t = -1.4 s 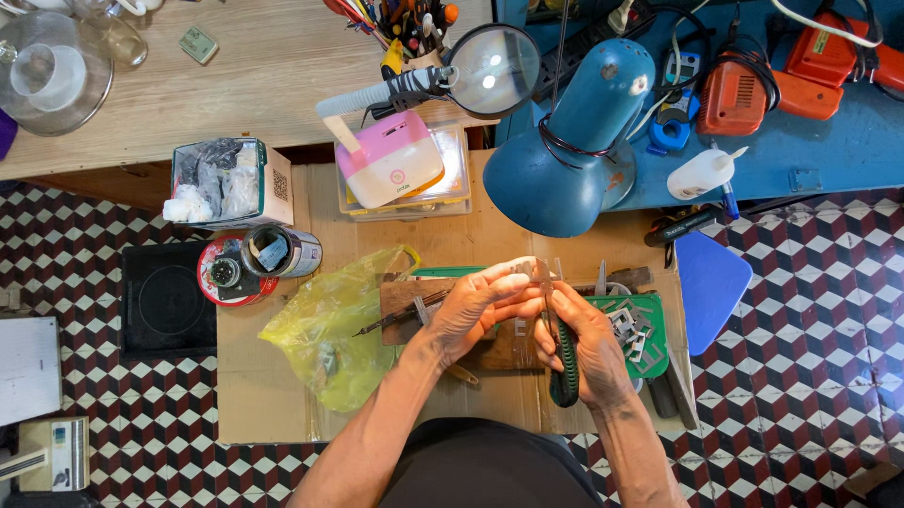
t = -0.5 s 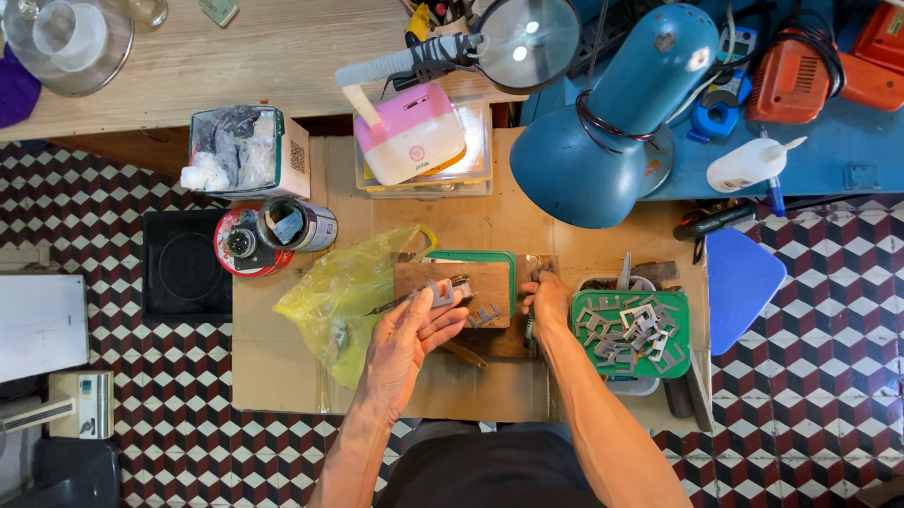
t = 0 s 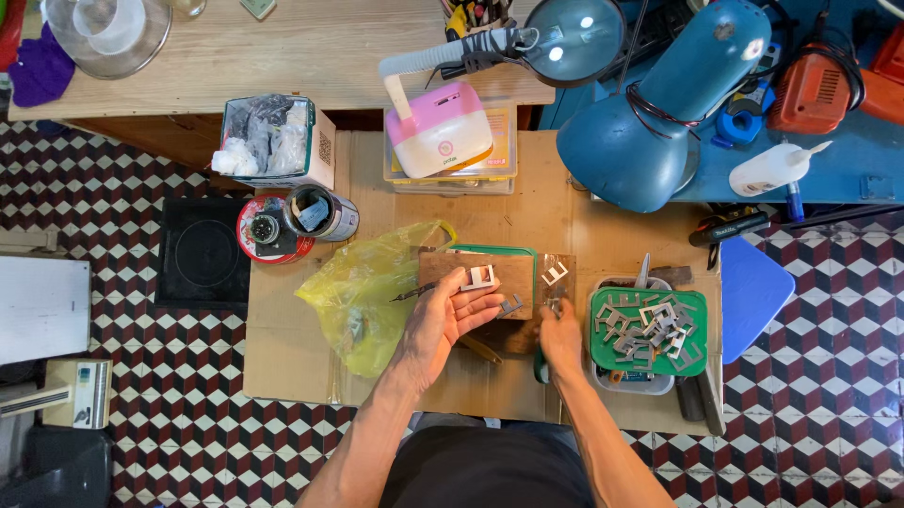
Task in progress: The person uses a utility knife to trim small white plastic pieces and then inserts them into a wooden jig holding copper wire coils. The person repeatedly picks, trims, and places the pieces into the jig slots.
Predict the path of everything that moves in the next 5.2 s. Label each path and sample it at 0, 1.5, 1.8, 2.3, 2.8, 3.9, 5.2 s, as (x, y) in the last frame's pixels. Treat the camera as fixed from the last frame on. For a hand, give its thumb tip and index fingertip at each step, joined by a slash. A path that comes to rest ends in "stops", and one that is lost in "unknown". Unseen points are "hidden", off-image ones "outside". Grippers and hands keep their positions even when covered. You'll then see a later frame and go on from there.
green-handled utility knife: (541, 356) (520, 350) stops
E-shaped lamination piece: (480, 277) (547, 311) (541, 291) (528, 266) (522, 264) (523, 265) (514, 282)
left hand: (455, 272)/(487, 275) (445, 304)/(433, 272) (471, 316)/(450, 257) (476, 305)/(463, 255) (476, 300)/(465, 260) (475, 301)/(465, 263) (478, 294)/(464, 260)
right hand: (545, 312)/(555, 304) (565, 317)/(558, 309) (565, 293)/(558, 289) (547, 266)/(546, 265) (541, 281)/(543, 274) (475, 302)/(478, 286) (528, 292)/(530, 293)

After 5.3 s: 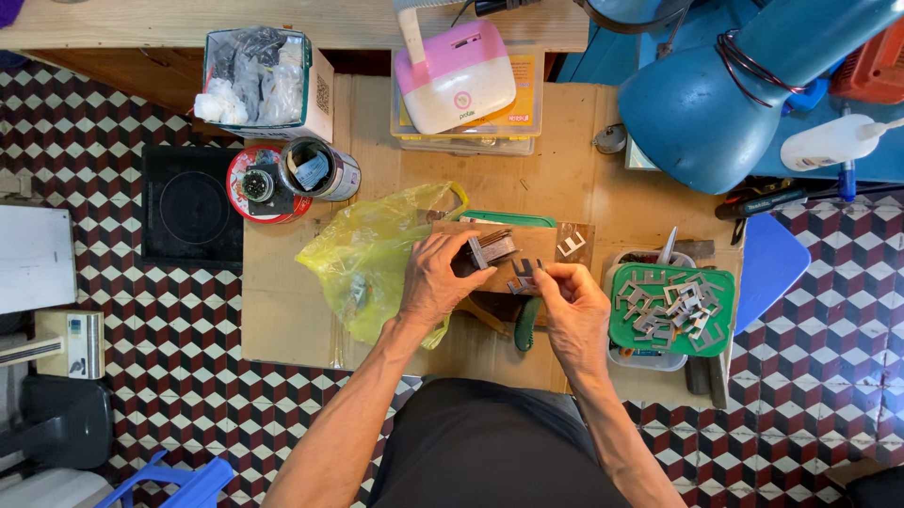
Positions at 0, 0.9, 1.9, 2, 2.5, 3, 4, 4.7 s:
E-shaped lamination piece: (525, 268) (569, 252) (499, 270) (499, 271) (499, 269) (499, 268) (497, 264) hidden
right hand: (540, 274)/(541, 273) (570, 274)/(577, 264) (503, 277)/(510, 272) (502, 277)/(510, 273) (505, 276)/(513, 274) (503, 276)/(513, 272) (500, 274)/(509, 268) (498, 281)/(505, 272)

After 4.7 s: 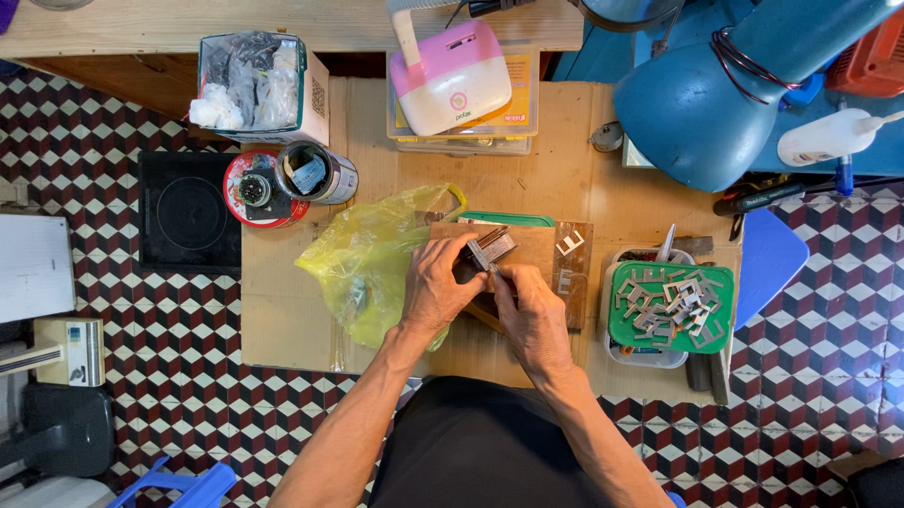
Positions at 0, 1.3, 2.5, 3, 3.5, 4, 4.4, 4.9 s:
small transformer with copper coil: (487, 250) (539, 249) (566, 263) (587, 284) (540, 268) (513, 258) (504, 256) (505, 255)
left hand: (483, 277)/(473, 236) (538, 267)/(537, 273) (559, 297)/(559, 257) (576, 319)/(576, 268) (534, 296)/(530, 248) (512, 280)/(510, 236) (499, 277)/(495, 234) (503, 272)/(498, 233)
right hand: (496, 282)/(503, 273) (557, 266)/(559, 248) (572, 289)/(590, 235) (593, 308)/(593, 253) (572, 266)/(561, 252) (541, 259)/(534, 246) (575, 273)/(574, 270) (562, 282)/(564, 279)

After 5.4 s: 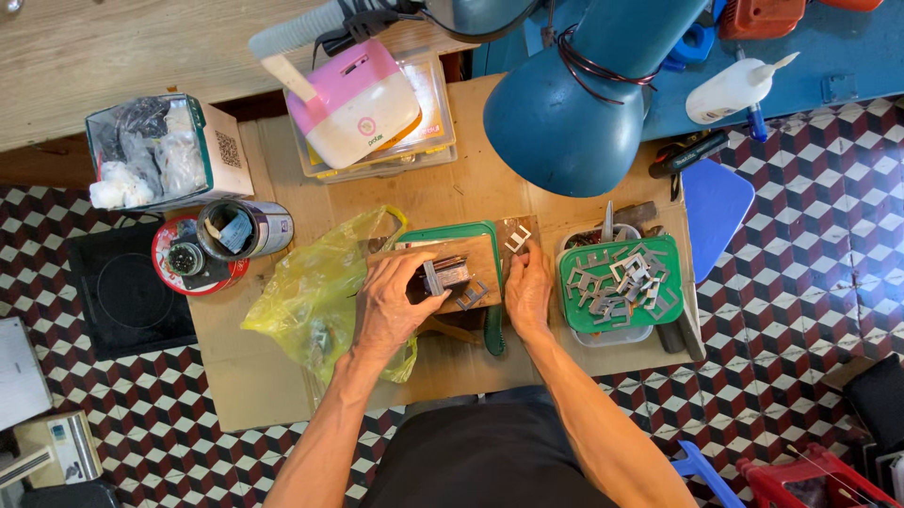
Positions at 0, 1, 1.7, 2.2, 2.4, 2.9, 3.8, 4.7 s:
E-shaped lamination piece: (470, 295) (470, 295) (501, 287) (557, 241) (562, 228) (568, 224) (574, 200) (490, 252)
right hand: (515, 256)/(525, 238) (519, 242)/(527, 221) (509, 277)/(509, 284) (559, 249)/(567, 239) (559, 236)/(569, 231) (566, 233)/(577, 226) (578, 209)/(586, 206) (502, 252)/(501, 246)

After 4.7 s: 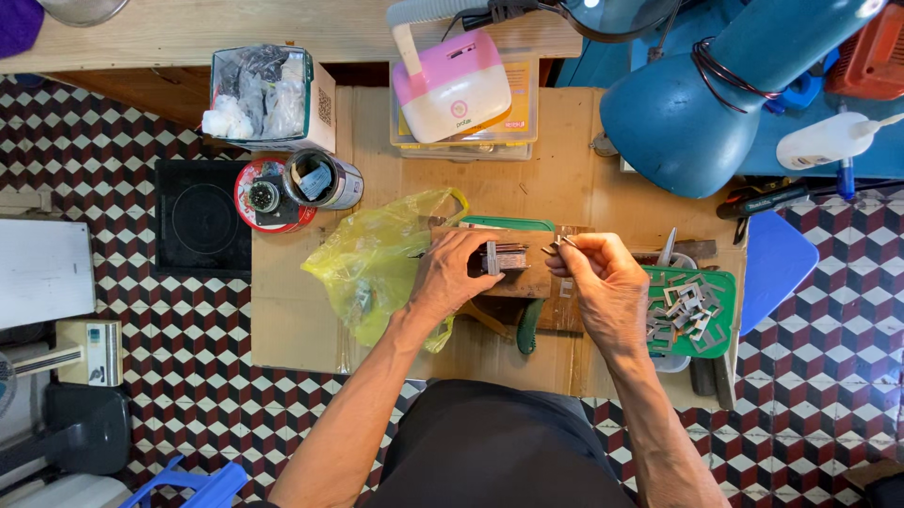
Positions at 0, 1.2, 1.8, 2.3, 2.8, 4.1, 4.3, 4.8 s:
small transformer with copper coil: (500, 258) (503, 257) (534, 277) (564, 317) (572, 325) (536, 284) (526, 260) (519, 260)
E-shaped lamination piece: (557, 246) (552, 266) (586, 238) (567, 283) (577, 289) hidden hidden hidden
left hand: (497, 276)/(491, 239) (500, 276)/(498, 235) (525, 301)/(535, 253) (549, 352)/(569, 291) (560, 362)/(580, 299) (527, 309)/(532, 258) (520, 282)/(517, 237) (524, 277)/(511, 241)
right hand: (567, 249)/(565, 243) (552, 270)/(557, 272) (598, 247)/(596, 238) (589, 287)/(576, 279) (589, 295)/(580, 286) (580, 258)/(560, 236) (575, 259)/(572, 245) (505, 285)/(527, 264)

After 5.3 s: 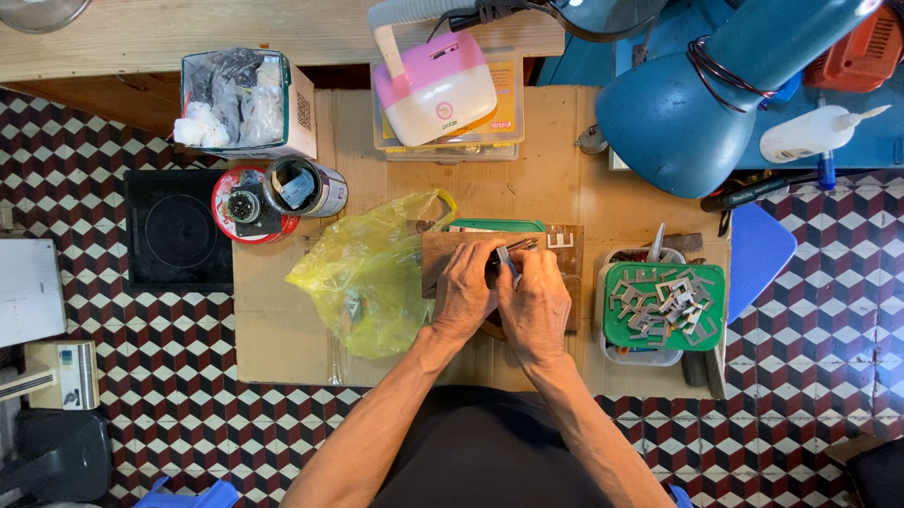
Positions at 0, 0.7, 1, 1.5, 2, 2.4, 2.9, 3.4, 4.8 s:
right hand: (503, 268)/(514, 260) (534, 284)/(526, 233) (529, 276)/(521, 242) (532, 274)/(520, 243) (533, 274)/(522, 235) (499, 279)/(516, 255) (501, 270)/(515, 262) (518, 276)/(535, 264) (553, 243)/(570, 241)

